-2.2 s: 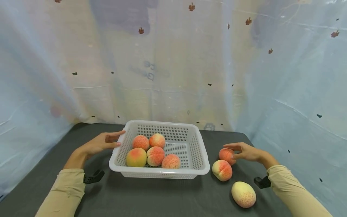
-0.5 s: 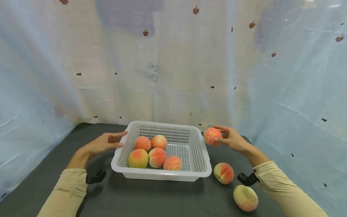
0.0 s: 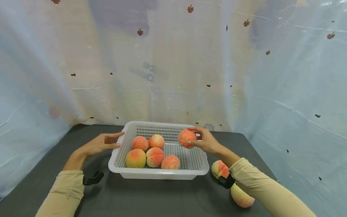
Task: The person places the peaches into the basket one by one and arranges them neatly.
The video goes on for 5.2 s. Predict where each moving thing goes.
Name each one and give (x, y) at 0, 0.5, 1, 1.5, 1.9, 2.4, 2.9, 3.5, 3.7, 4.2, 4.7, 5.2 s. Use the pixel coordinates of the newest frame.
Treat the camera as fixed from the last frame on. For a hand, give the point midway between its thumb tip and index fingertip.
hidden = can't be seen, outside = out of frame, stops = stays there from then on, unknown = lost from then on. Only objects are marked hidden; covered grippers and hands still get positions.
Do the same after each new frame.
red speckled peach: (187, 139) (176, 145) (172, 147) (171, 149) stops
right hand: (185, 137) (172, 143) (169, 144) (168, 148) (167, 150) (172, 145) (184, 138) (204, 137) (210, 139) (219, 150) (222, 160) (221, 167)

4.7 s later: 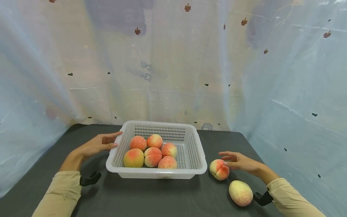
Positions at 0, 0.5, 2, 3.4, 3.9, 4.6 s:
red and pale yellow peach: (219, 169) (219, 170) (212, 141) (179, 126) (176, 126) (174, 131)
right hand: (220, 159) (219, 166) (210, 138) (176, 122) (173, 124) (170, 129)

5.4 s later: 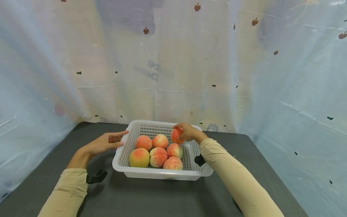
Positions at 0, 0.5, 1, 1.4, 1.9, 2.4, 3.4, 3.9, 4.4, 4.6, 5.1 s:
red and pale yellow peach: (178, 135) (179, 136) (184, 143) (187, 147) stops
right hand: (174, 134) (175, 135) (177, 135) (177, 133) (177, 132) (177, 133) (194, 139) (217, 153) (237, 177) (242, 188) (243, 191)

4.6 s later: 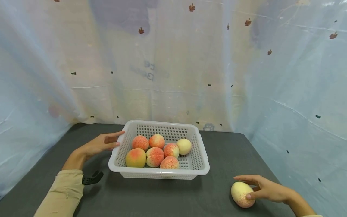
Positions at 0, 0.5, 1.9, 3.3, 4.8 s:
large pale yellow peach: (243, 195) (243, 195) (220, 156) (189, 152) (186, 159)
right hand: (238, 185) (239, 188) (217, 154) (183, 152) (184, 143)

